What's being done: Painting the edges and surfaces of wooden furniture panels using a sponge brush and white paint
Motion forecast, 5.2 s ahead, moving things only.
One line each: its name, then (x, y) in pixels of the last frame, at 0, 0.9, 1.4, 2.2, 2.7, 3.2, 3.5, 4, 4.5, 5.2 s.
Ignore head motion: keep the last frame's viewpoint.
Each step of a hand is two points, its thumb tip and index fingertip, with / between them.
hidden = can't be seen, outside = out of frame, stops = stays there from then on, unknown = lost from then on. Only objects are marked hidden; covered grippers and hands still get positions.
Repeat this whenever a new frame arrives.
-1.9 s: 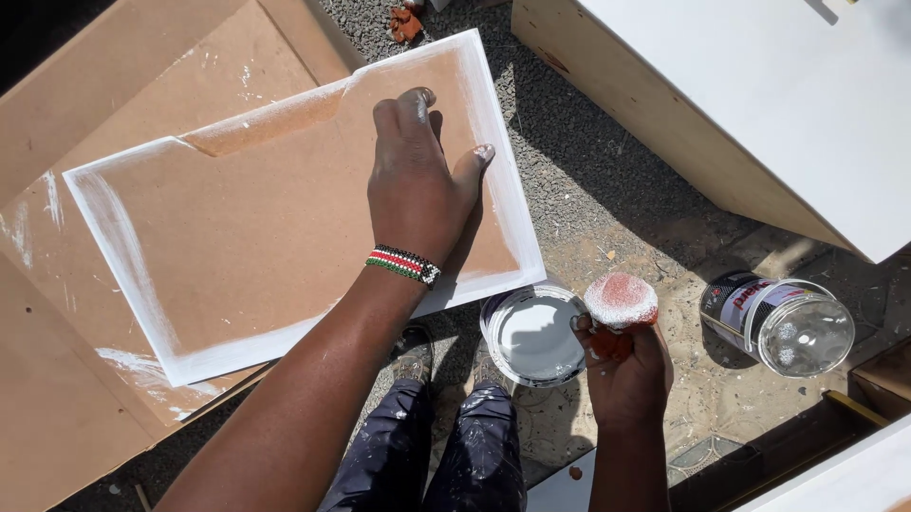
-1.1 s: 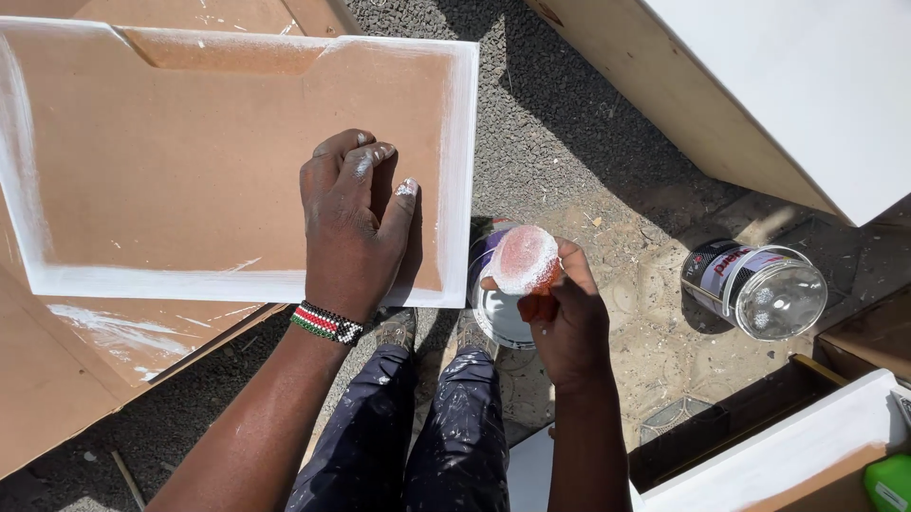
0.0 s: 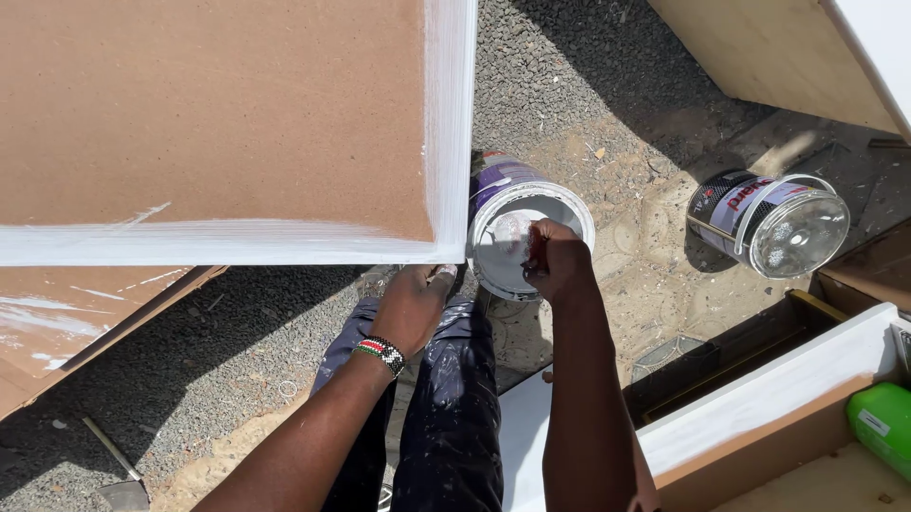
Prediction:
brown wooden panel with white edges: (228, 100) (228, 100) (228, 100) (228, 100) (228, 100) (209, 15) (245, 7) (222, 2) outside outside
orange sponge with white paint: (515, 239) (518, 217) (512, 221) (496, 233) (525, 258) (466, 224) (493, 53) (474, 208) (481, 253) (481, 304)
left hand: (447, 271)/(451, 265) (457, 257)/(469, 274) (449, 264)/(464, 253) (445, 271)/(460, 269) (444, 211)/(466, 230) outside outside outside outside outside
right hand: (527, 237)/(527, 242) (514, 222)/(535, 211) (523, 219)/(531, 205) (509, 235)/(499, 227) (575, 252)/(530, 225) (478, 224)/(474, 217) (509, 31)/(496, 13) (507, 235)/(485, 203) (493, 257)/(487, 253) (490, 289)/(486, 295)

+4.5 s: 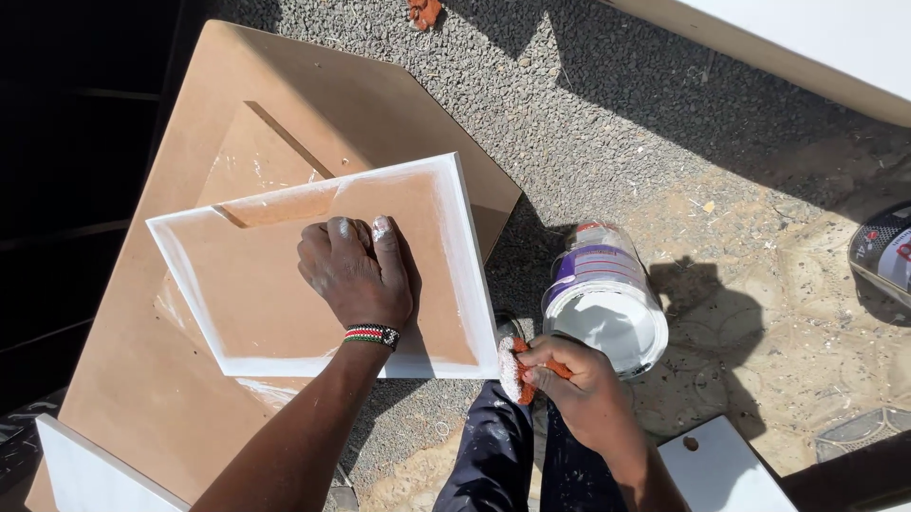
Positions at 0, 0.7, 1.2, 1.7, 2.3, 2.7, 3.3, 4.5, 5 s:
brown wooden panel with white edges: (335, 277) (331, 266) (329, 271) (328, 272) (329, 272) (329, 271) (323, 271) (328, 271) (336, 259)
orange sponge with white paint: (517, 368) (521, 406) (482, 198) (524, 377) (488, 194) (472, 154) (525, 386) (459, 231) (547, 398)
right hand: (526, 371)/(522, 368) (525, 395)/(528, 397) (492, 190)/(485, 187) (532, 367)/(534, 355) (464, 169)/(443, 170) (476, 148)/(456, 132) (529, 362)/(528, 369) (464, 228)/(457, 220) (560, 387)/(563, 375)

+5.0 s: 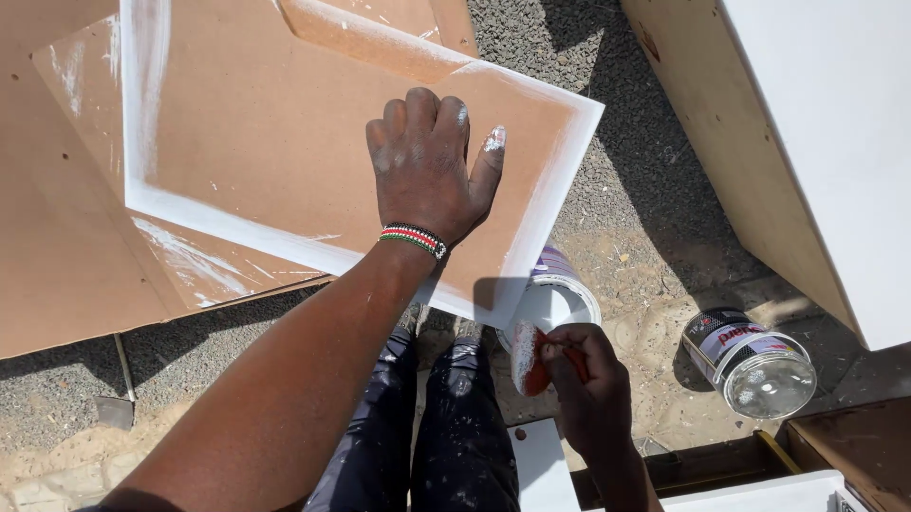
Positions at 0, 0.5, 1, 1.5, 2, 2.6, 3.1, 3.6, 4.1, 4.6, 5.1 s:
brown wooden panel with white edges: (342, 135) (331, 132) (327, 138) (403, 168) (397, 124) (418, 150) (432, 183) (445, 180) (432, 186) (433, 201) (437, 240)
orange sponge with white paint: (532, 358) (597, 71) (491, 24) (596, 227) (565, 291) (526, 282) (541, 327) (518, 286) (524, 340) (536, 288) (543, 287)
left hand: (496, 134)/(455, 136) (482, 128)/(468, 142) (458, 172)/(456, 186) (505, 245)/(494, 253) (433, 181)/(426, 161) (495, 193)/(449, 134) (508, 187)/(467, 132) (520, 174)/(482, 144) (503, 180)/(467, 144) (515, 212)/(499, 159) (531, 423)/(553, 399)
right hand: (553, 352)/(552, 343) (554, 106)/(583, 83) (482, 69)/(494, 35) (554, 238)/(576, 215) (548, 323)/(576, 290) (509, 305)/(532, 274) (572, 340)/(546, 306) (526, 285)/(523, 283) (533, 339)/(534, 331) (534, 293)/(545, 288) (543, 292)/(547, 309)

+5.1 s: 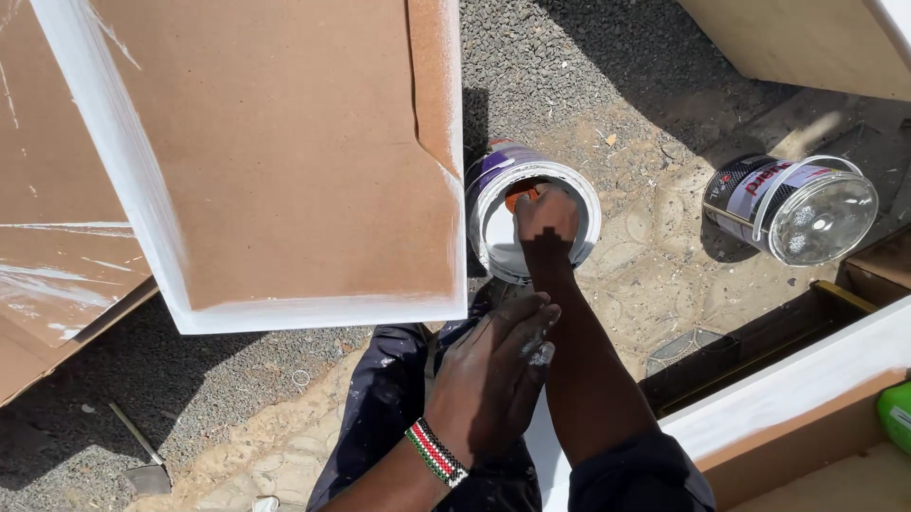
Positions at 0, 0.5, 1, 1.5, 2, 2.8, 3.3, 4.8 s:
brown wooden panel with white edges: (270, 100) (270, 100) (270, 100) (270, 100) (282, 61) outside (283, 4) outside
orange sponge with white paint: (522, 195) (504, 223) (502, 219) (524, 258) (473, 145) (511, 88) (459, 130) outside
left hand: (538, 351)/(558, 310) (481, 315)/(483, 342) (528, 375)/(528, 404) (459, 272)/(470, 312) outside outside outside outside
right hand: (524, 202)/(534, 218) (512, 222)/(511, 217) (510, 218)/(508, 216) (551, 270)/(531, 214) (491, 145)/(490, 125) (529, 80)/(520, 58) (476, 143)/(449, 147) outside

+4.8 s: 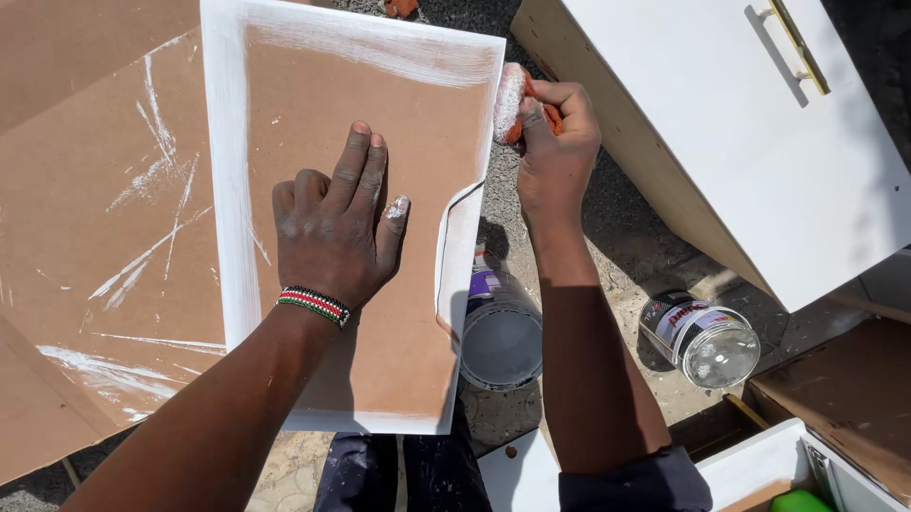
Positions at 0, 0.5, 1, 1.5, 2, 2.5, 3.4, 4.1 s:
orange sponge with white paint: (514, 105) (512, 63) (500, 85) (507, 109) (473, 301) (489, 211) (574, 174) (462, 335)
left hand: (400, 198)/(380, 141) (416, 216)/(374, 149) (408, 214)/(370, 147) (408, 211)/(371, 144) (407, 207)/(371, 141) (409, 206)/(373, 142) (420, 207)/(370, 138) (425, 202)/(378, 140)
right hand: (529, 98)/(532, 93) (525, 48)/(527, 42) (493, 64)/(503, 75) (499, 82)/(503, 100) (468, 281)/(479, 294) (503, 216)/(489, 187) (583, 170)/(563, 143) (462, 322)/(450, 310)

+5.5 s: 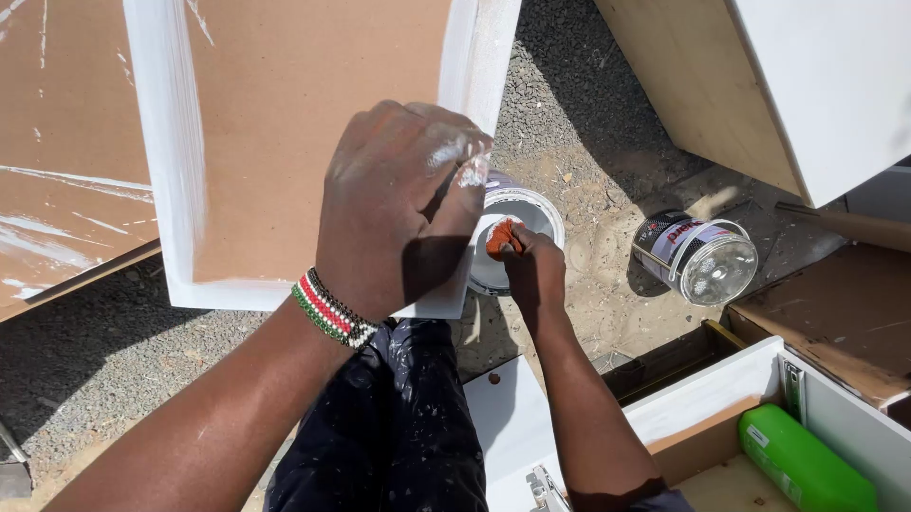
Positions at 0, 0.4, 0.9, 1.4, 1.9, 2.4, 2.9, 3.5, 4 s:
brown wooden panel with white edges: (313, 85) (313, 85) (313, 85) (313, 85) (313, 85) (333, 0) (315, 7) outside outside
orange sponge with white paint: (503, 239) (494, 219) (493, 224) (492, 238) (592, 211) (492, 105) (532, 31) (493, 48) outside
left hand: (473, 161)/(482, 158) (485, 329)/(466, 312) (478, 326)/(469, 322) (478, 336)/(477, 344) (469, 315)/(457, 332) outside/(368, 105) outside/(362, 104) outside/(371, 96) outside/(371, 102)
right hand: (500, 247)/(510, 233) (498, 222)/(505, 214) (506, 224)/(493, 228) (493, 230)/(494, 232) (601, 221)/(587, 195) (507, 108)/(476, 94) (557, 12)/outside (512, 80)/(468, 80) outside

